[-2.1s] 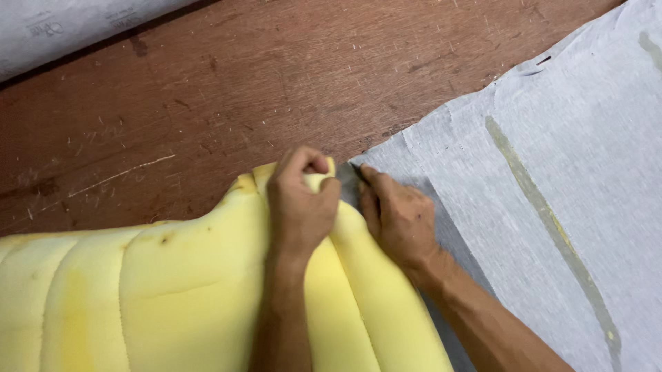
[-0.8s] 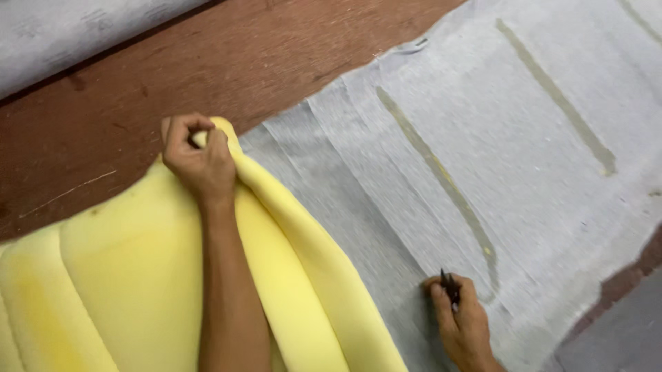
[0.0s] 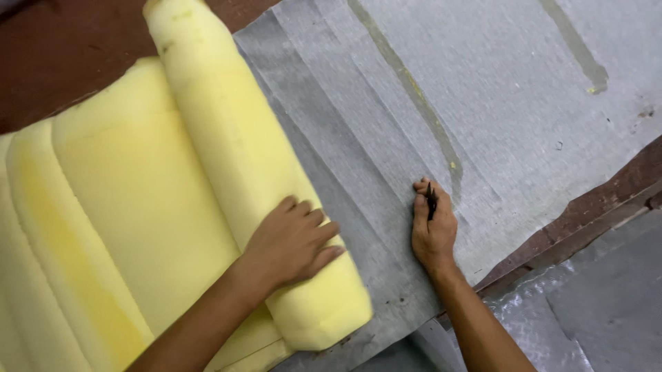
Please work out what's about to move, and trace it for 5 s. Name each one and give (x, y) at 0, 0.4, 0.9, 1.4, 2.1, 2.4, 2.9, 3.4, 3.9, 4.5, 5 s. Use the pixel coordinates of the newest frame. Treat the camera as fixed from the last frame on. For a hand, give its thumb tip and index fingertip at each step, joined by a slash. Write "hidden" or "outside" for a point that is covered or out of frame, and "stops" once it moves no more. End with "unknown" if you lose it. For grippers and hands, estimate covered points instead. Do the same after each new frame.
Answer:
yellow quilted foam padding: (165, 207) (156, 240) (248, 255) (248, 252) (214, 185) (158, 221) (115, 257) (123, 224) (157, 238) (178, 238) (185, 221)
dark thread snips: (430, 200) (424, 187) (265, 202) (257, 215) (389, 191) (387, 170) (374, 179) (439, 150) (391, 219) (382, 248) (376, 240)
left hand: (333, 252)/(320, 237) (289, 265)/(294, 240) (256, 216)/(260, 195) (253, 204)/(255, 185) (165, 243)/(149, 218) (192, 272)/(162, 242) (339, 344)/(333, 296) (311, 258)/(339, 229) (356, 242)/(365, 226) (353, 232)/(357, 224) (355, 242)/(361, 236)
right hand: (420, 196)/(422, 185) (417, 185)/(419, 174) (282, 211)/(279, 199) (264, 226)/(262, 212) (391, 197)/(391, 186) (388, 172)/(389, 162) (377, 183)/(375, 168) (426, 155)/(428, 138) (385, 229)/(402, 204) (375, 253)/(388, 230) (368, 245)/(382, 222)

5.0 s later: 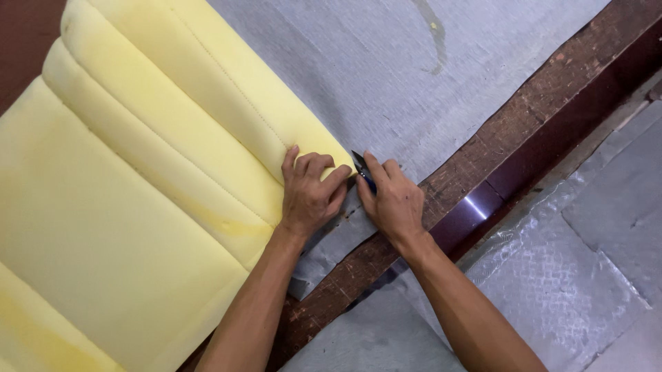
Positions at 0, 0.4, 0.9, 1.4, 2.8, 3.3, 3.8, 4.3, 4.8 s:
yellow quilted foam padding: (145, 181) (154, 174) (154, 172) (153, 172) (148, 174) (137, 172) (134, 180) (125, 187) (123, 184)
dark thread snips: (364, 172) (357, 167) (357, 167) (358, 169) (361, 171) (348, 157) (377, 163) (350, 172) (343, 166)
left hand: (344, 180)/(347, 171) (342, 180)/(344, 172) (342, 183)/(344, 174) (340, 183)/(342, 177) (331, 185)/(334, 178) (335, 187)/(336, 183) (344, 191)/(319, 182) (325, 177)/(318, 165) (328, 180)/(320, 168)
right hand: (358, 179)/(366, 151) (354, 176)/(357, 146) (353, 174)/(357, 148) (354, 174)/(358, 151) (358, 175)/(360, 153) (347, 166)/(350, 143) (370, 171)/(379, 143) (347, 189)/(355, 154) (349, 188)/(350, 158)

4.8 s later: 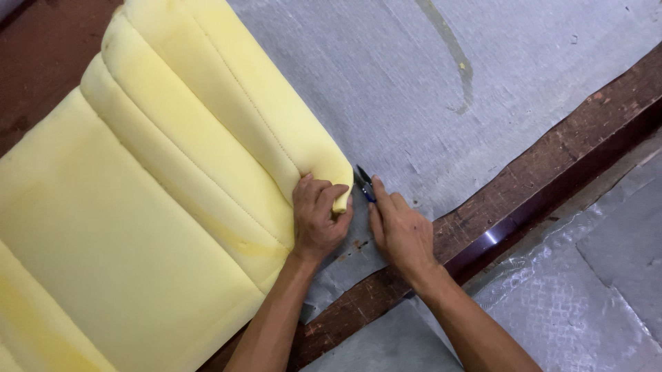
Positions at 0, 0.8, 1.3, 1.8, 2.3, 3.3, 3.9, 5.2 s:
yellow quilted foam padding: (155, 191) (148, 198) (134, 193) (136, 206) (124, 215) (113, 228) (112, 227) (104, 231)
dark thread snips: (366, 186) (354, 175) (343, 160) (331, 151) (300, 110) (376, 143) (310, 126) (277, 123)
left hand: (350, 199)/(344, 187) (354, 212)/(354, 200) (308, 201)/(301, 194) (337, 212)/(331, 208) (351, 259)/(343, 254) (325, 134)/(302, 128) (277, 155)/(267, 140) (271, 174)/(276, 152)
right hand: (370, 208)/(374, 178) (359, 195)/(361, 162) (347, 177)/(354, 148) (338, 177)/(341, 143) (308, 147)/(312, 107) (373, 161)/(377, 148) (312, 142)/(316, 112) (276, 137)/(280, 105)

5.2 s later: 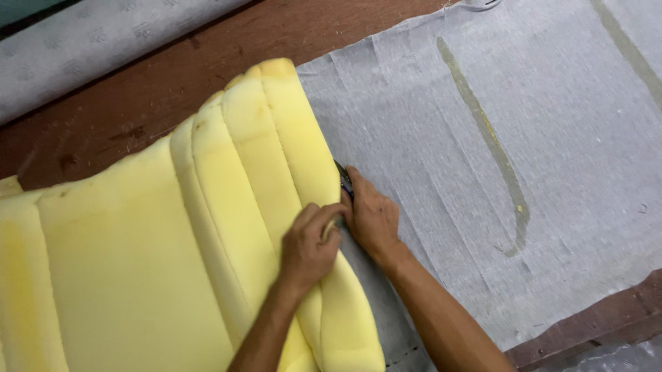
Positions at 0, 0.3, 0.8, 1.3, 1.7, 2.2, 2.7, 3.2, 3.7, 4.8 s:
yellow quilted foam padding: (181, 253) (180, 252) (184, 250) (190, 261) stops
dark thread snips: (344, 181) (356, 202) (404, 210) (355, 220) (350, 217) (341, 206) (342, 204) (341, 206) (386, 215) (337, 198)
left hand: (332, 229)/(340, 210) (342, 202)/(330, 189) (322, 201)/(320, 187) (334, 217)/(331, 207) (334, 218)/(331, 208) (336, 220)/(331, 213) (325, 219)/(325, 213) (312, 223)/(311, 216) (340, 213)/(331, 198) (329, 196)/(324, 196)
right hand: (341, 193)/(351, 166) (358, 217)/(364, 200) (402, 219)/(407, 213) (352, 233)/(359, 204) (353, 231)/(354, 206) (339, 214)/(345, 192) (342, 215)/(346, 196) (343, 218)/(345, 201) (378, 219)/(391, 201) (337, 208)/(339, 188)

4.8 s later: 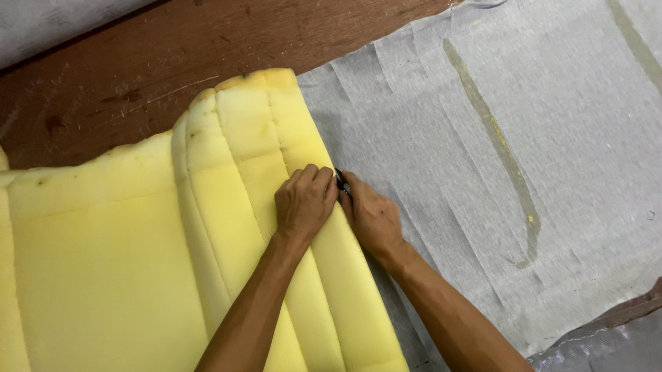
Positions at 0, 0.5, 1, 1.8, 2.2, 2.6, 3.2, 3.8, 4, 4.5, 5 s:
dark thread snips: (342, 183) (350, 182) (339, 178) (373, 192) (409, 198) (380, 192) (339, 182) (345, 180) (337, 177) (332, 170) (352, 176)
left hand: (333, 180)/(327, 181) (325, 174)/(320, 177) (327, 179)/(321, 181) (336, 184)/(328, 163) (328, 170)/(327, 163) (324, 172)/(321, 168) (326, 171)/(321, 168) (320, 170)/(314, 167) (321, 171)/(315, 168) (322, 172)/(316, 170) (312, 175)/(312, 164)
right hand: (342, 193)/(345, 173) (351, 192)/(352, 173) (340, 187)/(343, 166) (368, 198)/(377, 178) (402, 203)/(416, 182) (373, 199)/(383, 176) (336, 188)/(340, 167) (339, 188)/(347, 169) (335, 186)/(340, 166) (333, 179)/(337, 166) (350, 183)/(354, 168)

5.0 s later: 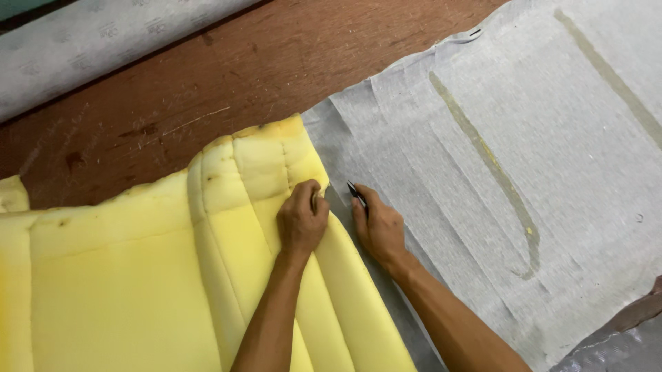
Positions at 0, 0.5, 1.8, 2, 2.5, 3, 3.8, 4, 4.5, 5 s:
dark thread snips: (357, 194) (382, 201) (334, 183) (335, 181) (343, 180) (332, 176) (373, 188) (365, 193) (359, 194) (340, 176)
left hand: (319, 195)/(318, 184) (337, 188)/(324, 175) (326, 182)/(323, 181) (328, 183)/(324, 181) (320, 181)/(315, 180) (322, 182)/(316, 180) (325, 168)/(322, 165) (325, 173)/(327, 167) (326, 171)/(319, 170) (328, 168)/(320, 169)
right hand: (355, 201)/(358, 186) (374, 208)/(385, 189) (335, 189)/(340, 174) (338, 189)/(346, 187) (343, 187)/(351, 186) (333, 182)/(345, 181) (365, 192)/(377, 176) (359, 197)/(368, 182) (352, 198)/(361, 183) (338, 183)/(338, 164)

